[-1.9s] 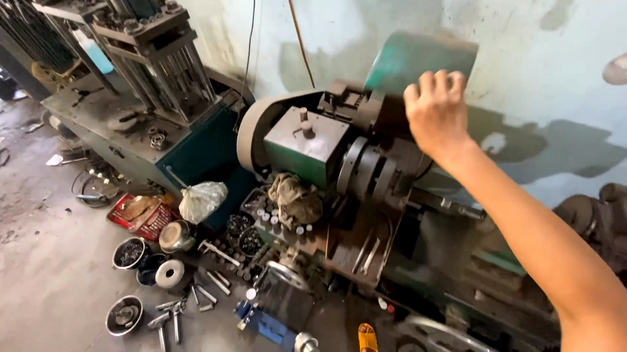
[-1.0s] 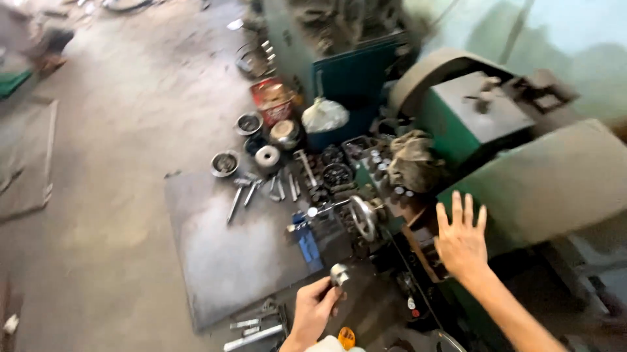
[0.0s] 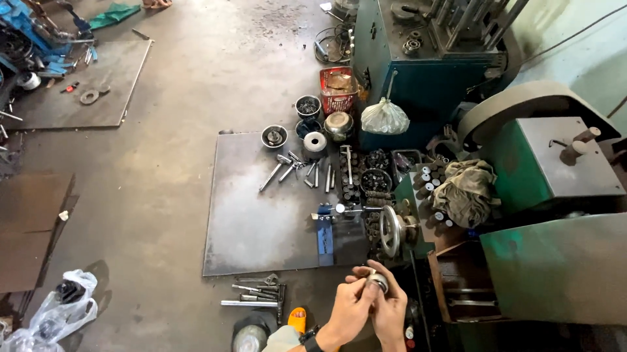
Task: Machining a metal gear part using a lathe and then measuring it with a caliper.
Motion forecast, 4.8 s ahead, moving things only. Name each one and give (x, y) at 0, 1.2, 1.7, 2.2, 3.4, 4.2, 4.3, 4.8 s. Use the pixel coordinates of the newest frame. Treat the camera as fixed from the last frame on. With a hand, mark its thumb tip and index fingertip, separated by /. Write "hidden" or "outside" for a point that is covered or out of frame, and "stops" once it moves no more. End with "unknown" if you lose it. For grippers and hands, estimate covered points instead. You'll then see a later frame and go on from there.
shiny steel pin with side hole: (376, 283) (292, 222) (280, 180) (273, 153) (283, 163) (296, 172) (295, 174) (289, 176)
round steel sleeve: (377, 284) (292, 224) hidden hidden hidden hidden hidden hidden
left hand: (376, 285)/(379, 294) (288, 219)/(295, 221) unknown
right hand: (372, 280)/(369, 263) (317, 228)/(312, 226) unknown

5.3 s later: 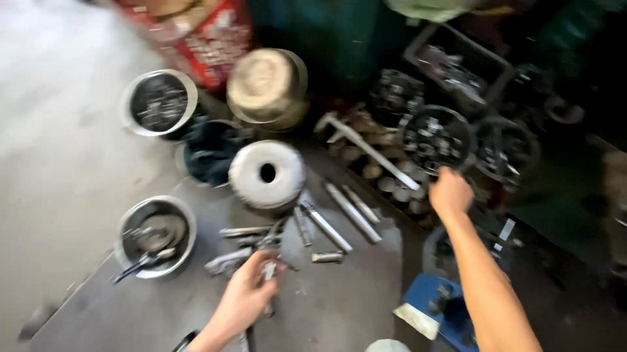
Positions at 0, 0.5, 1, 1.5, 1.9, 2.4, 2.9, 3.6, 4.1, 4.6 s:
shiny steel pin with side hole: (268, 271) (60, 331) outside hidden hidden outside hidden hidden hidden hidden
left hand: (273, 282)/(279, 261) (101, 335)/(29, 330) outside unknown
right hand: (434, 181)/(439, 175) (152, 256)/(138, 222) outside unknown

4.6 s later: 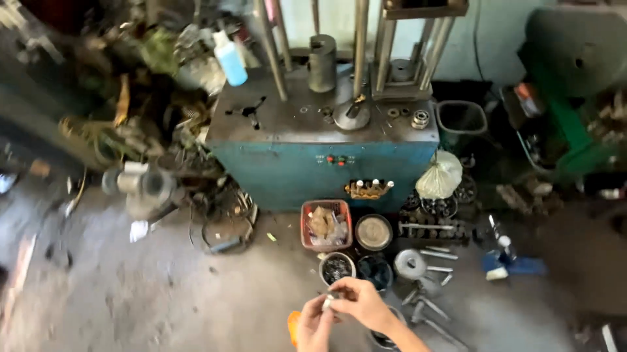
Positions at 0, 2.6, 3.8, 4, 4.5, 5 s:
shiny steel pin with side hole: (329, 301) (294, 253) (255, 195) (260, 198) (280, 207) (282, 201)
thin metal rod: hidden hidden (268, 195) (269, 195) (290, 217) (297, 207)
left hand: (330, 314)/(328, 299) (299, 254)/(301, 253) (249, 196)/(261, 187) (260, 202)/(265, 191) (279, 216)/(274, 198) (266, 202)/(263, 180)
right hand: (335, 305)/(332, 295) (357, 137)/(356, 142) (274, 195)/(275, 194) (273, 196)/(275, 193) (292, 213)/(292, 213) (299, 206)/(298, 205)

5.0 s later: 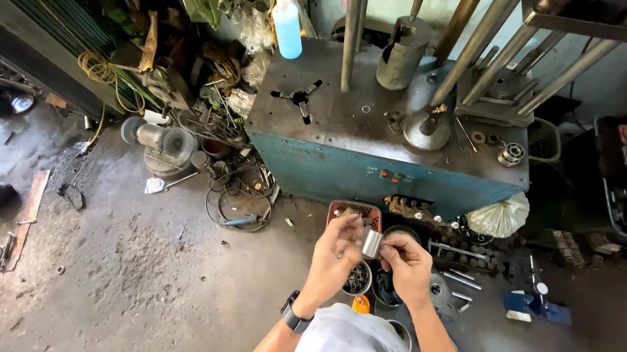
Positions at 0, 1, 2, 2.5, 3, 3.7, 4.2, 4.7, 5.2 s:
shiny steel pin with side hole: (371, 243) (374, 235) (378, 238) (359, 220) (338, 245) (248, 242) outside outside outside
thin metal rod: (382, 248) (387, 239) (388, 242) (384, 231) (463, 155) hidden hidden hidden hidden
left hand: (360, 251)/(357, 218) (368, 285)/(352, 201) (375, 254)/(370, 216) (363, 225)/(366, 220) (341, 249)/(342, 243) (243, 250)/(231, 237) outside outside outside
right hand: (384, 247)/(383, 245) (388, 241)/(387, 239) (390, 244)/(390, 242) (393, 238)/(393, 238) (458, 155)/(458, 156) (263, 234)/(255, 236) (13, 267)/outside outside outside

